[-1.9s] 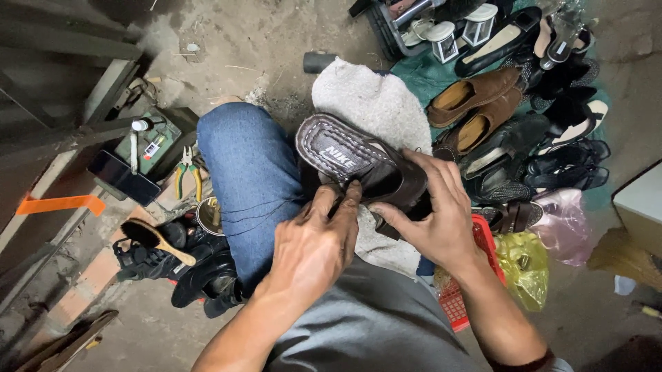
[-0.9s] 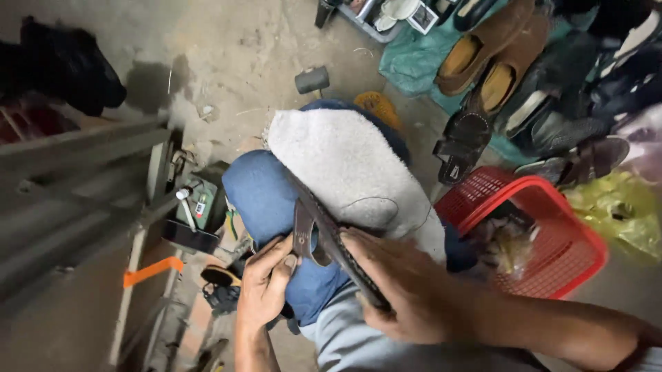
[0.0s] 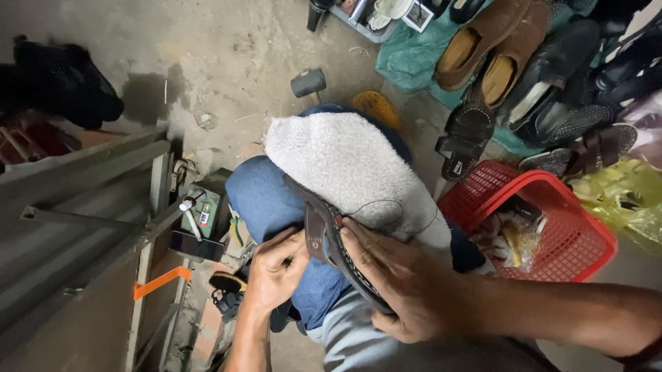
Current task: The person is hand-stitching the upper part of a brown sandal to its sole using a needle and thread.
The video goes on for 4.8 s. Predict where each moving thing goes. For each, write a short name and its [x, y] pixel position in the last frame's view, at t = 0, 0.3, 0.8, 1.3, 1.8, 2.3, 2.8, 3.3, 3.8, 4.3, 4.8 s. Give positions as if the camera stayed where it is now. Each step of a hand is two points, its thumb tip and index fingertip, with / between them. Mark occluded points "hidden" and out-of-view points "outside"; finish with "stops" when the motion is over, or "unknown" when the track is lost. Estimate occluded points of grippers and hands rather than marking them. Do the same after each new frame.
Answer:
brown Nike sandal: [336, 244] [336, 244] [334, 246] [332, 254] [337, 249] [335, 258] [324, 262] [336, 283] [342, 264] [335, 278] [343, 243]
stitching awl needle: [291, 258] [292, 258] [288, 262] [285, 259] [295, 250] [272, 274] [255, 293] [273, 269] [280, 268] [281, 271] [288, 285]
dark thread: [381, 203] [381, 203] [381, 203] [359, 213] [339, 224] [326, 228] [303, 244] [284, 257] [297, 249] [302, 253] hidden
left hand: [311, 248]/[315, 228] [313, 252]/[318, 231] [310, 250]/[322, 237] [297, 249]/[305, 236] [312, 235]/[315, 248] [312, 242]/[304, 264] [269, 276]/[263, 288] [281, 266]/[277, 286] [269, 267]/[291, 274] [292, 265]/[301, 264] [311, 269]/[305, 281]
right hand: [373, 314]/[340, 235] [371, 315]/[341, 236] [364, 308]/[339, 245] [371, 231]/[349, 236] [344, 229]/[334, 219] [351, 241]/[320, 220] [352, 253]/[348, 268] [280, 262]/[270, 241] [294, 237]/[301, 238] [301, 262]/[287, 237] [363, 254]/[363, 240]

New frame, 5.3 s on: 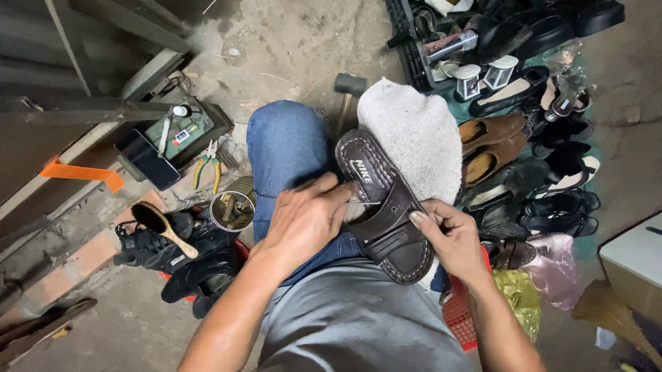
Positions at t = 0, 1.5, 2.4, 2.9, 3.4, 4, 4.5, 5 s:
brown Nike sandal: [385, 207] [390, 211] [390, 209] [388, 210] [389, 210] [383, 209] [369, 214] [369, 214]
stitching awl needle: [350, 202] [182, 190] [334, 212] [361, 205] [344, 207] [206, 243] [267, 231] [327, 218]
dark thread: hidden [302, 190] [285, 185] [283, 184] [287, 187] [292, 223] [298, 233] [367, 215]
left hand: [343, 204]/[349, 203] [192, 168]/[178, 159] [365, 215]/[365, 209] [357, 201]/[357, 198] [364, 214]/[360, 211] [220, 252]/[220, 230] [64, 300]/[100, 288] [333, 225]/[337, 189]
right hand: [413, 216]/[411, 220] [422, 220]/[419, 222] [420, 219]/[418, 216] [418, 218]/[416, 213] [417, 219]/[416, 214] [399, 219]/[407, 219] [447, 204]/[435, 204] [392, 215]/[393, 191]

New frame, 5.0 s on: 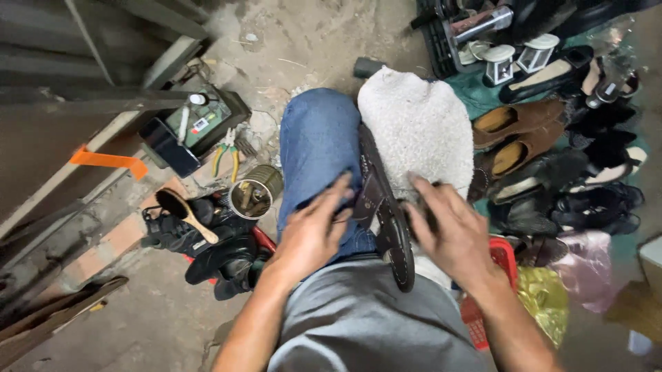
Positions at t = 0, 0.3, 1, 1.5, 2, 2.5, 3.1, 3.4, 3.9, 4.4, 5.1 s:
brown Nike sandal: [385, 207] [385, 207] [380, 208] [384, 205] [386, 204] [390, 205] [400, 203] [399, 202] [400, 202] [402, 201] [407, 196]
stitching awl needle: [341, 211] [343, 213] [331, 209] [337, 206] [339, 199] [350, 228] [359, 174] [359, 207] [368, 172] [370, 172] [389, 170]
dark thread: [382, 208] [441, 195] [424, 204] hidden hidden hidden hidden hidden hidden hidden hidden
left hand: [347, 218]/[352, 181] [346, 209]/[354, 204] [347, 203]/[361, 204] [361, 200]/[374, 211] [356, 202]/[363, 179] [355, 259]/[376, 220] [350, 187]/[361, 162] [349, 236]/[380, 192] [346, 193]/[330, 217] [357, 192]/[371, 186] [359, 193]/[379, 185]
right hand: [409, 210]/[411, 184] [405, 212]/[423, 229] [448, 208]/[438, 223] [395, 285]/[420, 199] [409, 254]/[410, 253] [421, 239]/[440, 268] [445, 232]/[463, 260] [443, 227]/[464, 256] [442, 234]/[462, 260] [455, 236]/[465, 258] [460, 224]/[472, 252]

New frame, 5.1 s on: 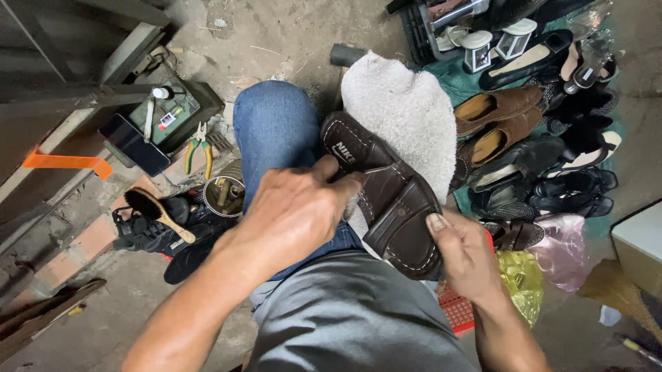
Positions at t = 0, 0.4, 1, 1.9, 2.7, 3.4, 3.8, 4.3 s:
brown Nike sandal: [385, 196] [368, 195] [363, 191] [318, 206] [343, 192] [339, 186] [356, 184] [338, 186]
stitching awl needle: [364, 173] [341, 188] [336, 183] [283, 198] hidden hidden [270, 184] [251, 207]
dark thread: hidden hidden hidden [366, 175] [443, 162] [382, 161] [329, 179] [284, 195]
left hand: [333, 199]/[354, 188] [329, 208]/[343, 180] [341, 192]/[343, 178] [302, 189]/[308, 183] [323, 180]/[324, 183] [312, 182]/[316, 166] [301, 194]/[266, 178] [281, 208]/[247, 200]
right hand: [438, 226]/[450, 253] [378, 252]/[380, 201] [365, 257]/[377, 193] [381, 176]/[380, 162] [369, 186]/[353, 167] [384, 171]/[370, 138] [363, 175]/[348, 144] [368, 201]/[359, 200]

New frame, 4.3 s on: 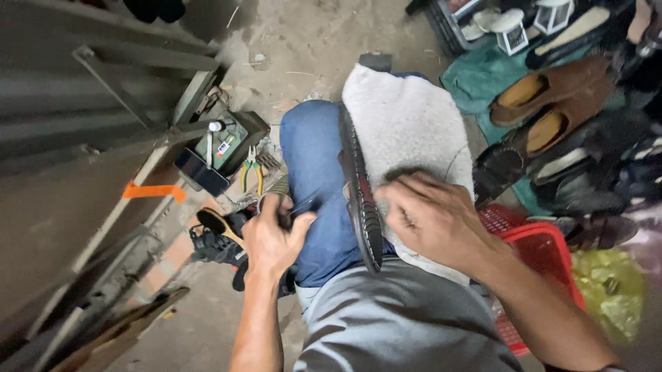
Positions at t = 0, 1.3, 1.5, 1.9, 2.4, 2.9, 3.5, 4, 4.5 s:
brown Nike sandal: [359, 188] [356, 193] [354, 194] [354, 183] [377, 180] [384, 178] [381, 176] stops
stitching awl needle: [290, 215] [300, 210] [303, 211] [317, 214] [354, 237] [374, 251] [344, 211] [336, 204] [315, 207]
dark thread: [316, 202] [311, 200] [313, 200] [328, 205] [296, 225] [288, 235] stops
left hand: [315, 214]/[287, 209] [316, 200]/[317, 197] [329, 199]/[326, 187] [328, 213]/[335, 214] [381, 235]/[389, 231] [395, 252]/[407, 230] [356, 209]/[350, 172] [348, 206]/[372, 188] [330, 195]/[335, 177]
right hand: [389, 201]/[380, 200] [328, 195]/[328, 193] [327, 197]/[327, 195] [358, 233]/[347, 228] [411, 212]/[377, 200] [414, 216]/[399, 213] [397, 233]/[397, 226] [397, 223]/[396, 221] [386, 234]/[389, 215]

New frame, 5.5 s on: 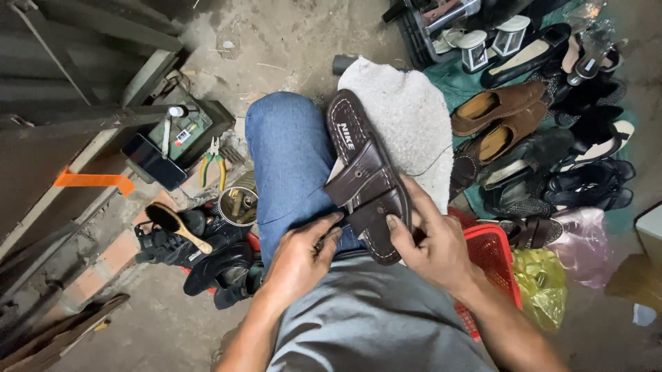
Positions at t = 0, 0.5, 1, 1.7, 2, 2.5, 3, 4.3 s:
brown Nike sandal: [368, 178] [377, 170] [377, 167] [396, 152] [394, 152] [392, 152] [396, 147] [338, 203]
stitching awl needle: [323, 240] [314, 204] [311, 185] [333, 210] [338, 193] [355, 171] [342, 217] [269, 223]
dark thread: [284, 215] [284, 215] [284, 215] hidden hidden hidden [351, 158] [303, 216]
left hand: [336, 233]/[344, 216] [342, 200]/[345, 182] [343, 190]/[343, 179] [349, 196]/[366, 180] [345, 181]/[353, 144] [378, 165]/[374, 148] [377, 210]/[382, 198] [297, 211]/[300, 192]
right hand: [392, 223]/[397, 177] [403, 224]/[411, 174] [403, 219]/[415, 170] [418, 199]/[438, 151] [411, 205]/[433, 157] [408, 208]/[431, 155] [413, 199]/[430, 151] [323, 207]/[305, 169]

